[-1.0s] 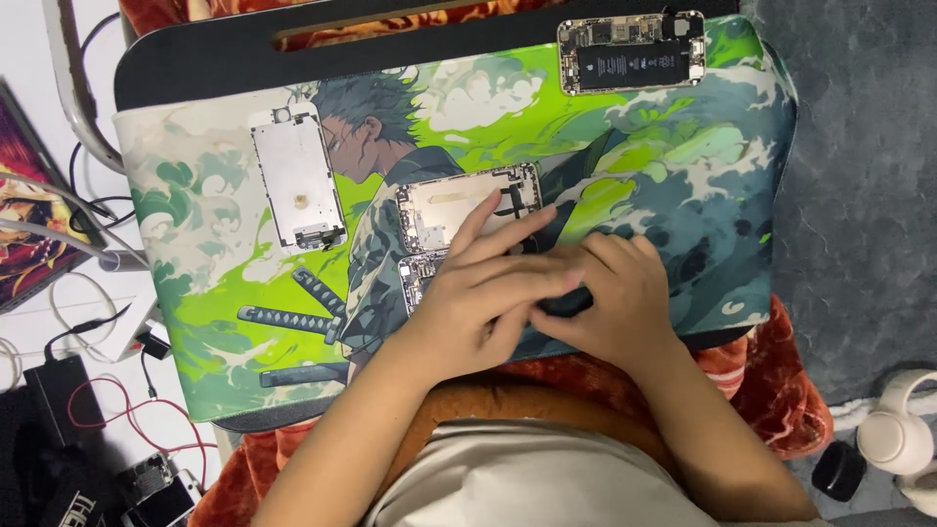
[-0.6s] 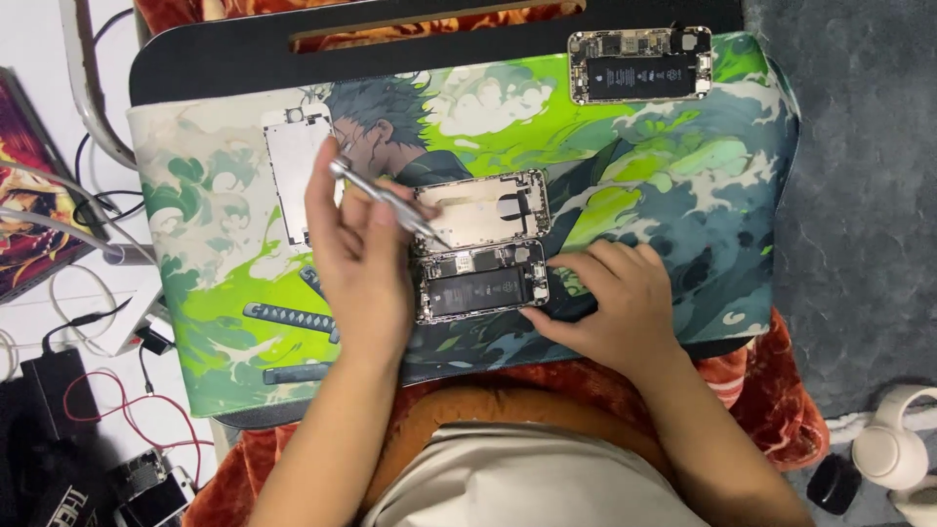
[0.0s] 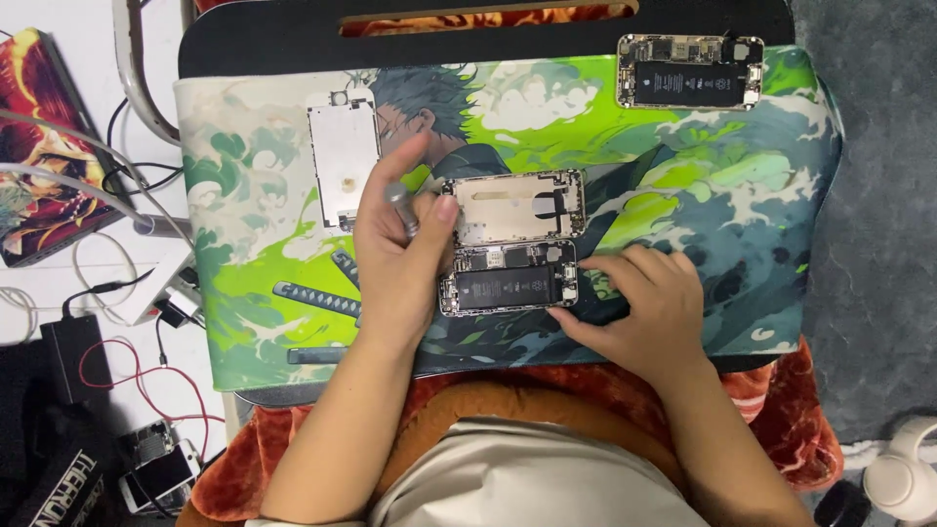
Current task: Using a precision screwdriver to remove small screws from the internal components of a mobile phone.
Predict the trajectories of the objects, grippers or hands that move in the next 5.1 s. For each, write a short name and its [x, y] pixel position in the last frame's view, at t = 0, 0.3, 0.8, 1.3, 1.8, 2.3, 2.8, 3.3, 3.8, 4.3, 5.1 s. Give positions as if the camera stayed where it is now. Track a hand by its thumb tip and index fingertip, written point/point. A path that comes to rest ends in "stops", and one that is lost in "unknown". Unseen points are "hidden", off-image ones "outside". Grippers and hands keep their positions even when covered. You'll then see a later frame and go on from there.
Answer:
silver precision screwdriver: [406, 214] [432, 194] [485, 227] [484, 225] [486, 230] [488, 234] [488, 231] hidden hidden hidden [502, 244]
left hand: [453, 201]/[423, 142] [432, 213]/[406, 134] [502, 236]/[480, 200] [498, 231]/[481, 198] [516, 254]/[517, 227] [490, 239]/[487, 201] [488, 237]/[482, 201] [508, 248]/[505, 217] [502, 287]/[546, 264] [477, 282]/[525, 247] [517, 258]/[476, 204]
right hand: [559, 302]/[579, 263] [559, 305]/[579, 266] [558, 303]/[580, 266] [559, 303]/[580, 266] [559, 303]/[581, 268] [559, 304]/[579, 265] [559, 304]/[581, 265] [557, 305]/[580, 265] [559, 304]/[580, 267] [558, 306]/[579, 266] [558, 270]/[556, 268]

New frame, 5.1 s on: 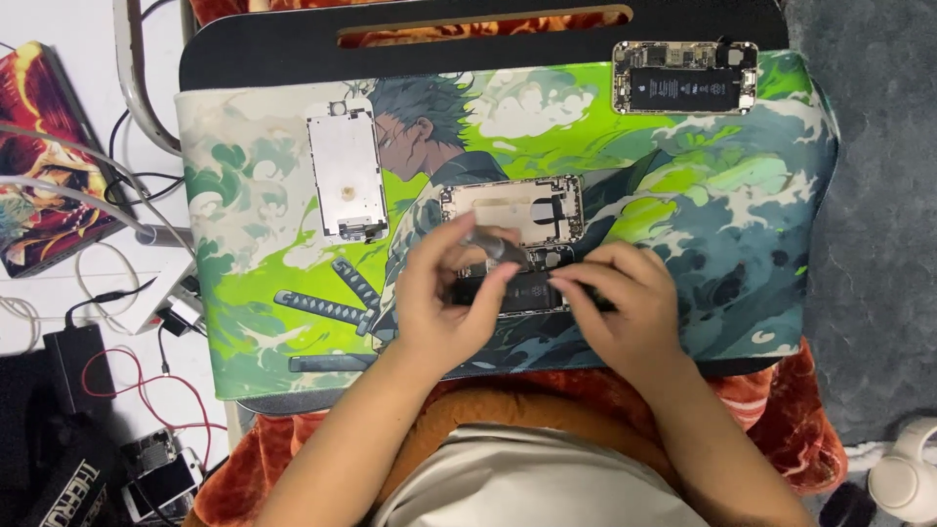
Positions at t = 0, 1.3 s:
left hand: [514, 263]/[473, 210] [520, 282]/[564, 256]
right hand: [556, 274]/[553, 271] [573, 290]/[580, 290]

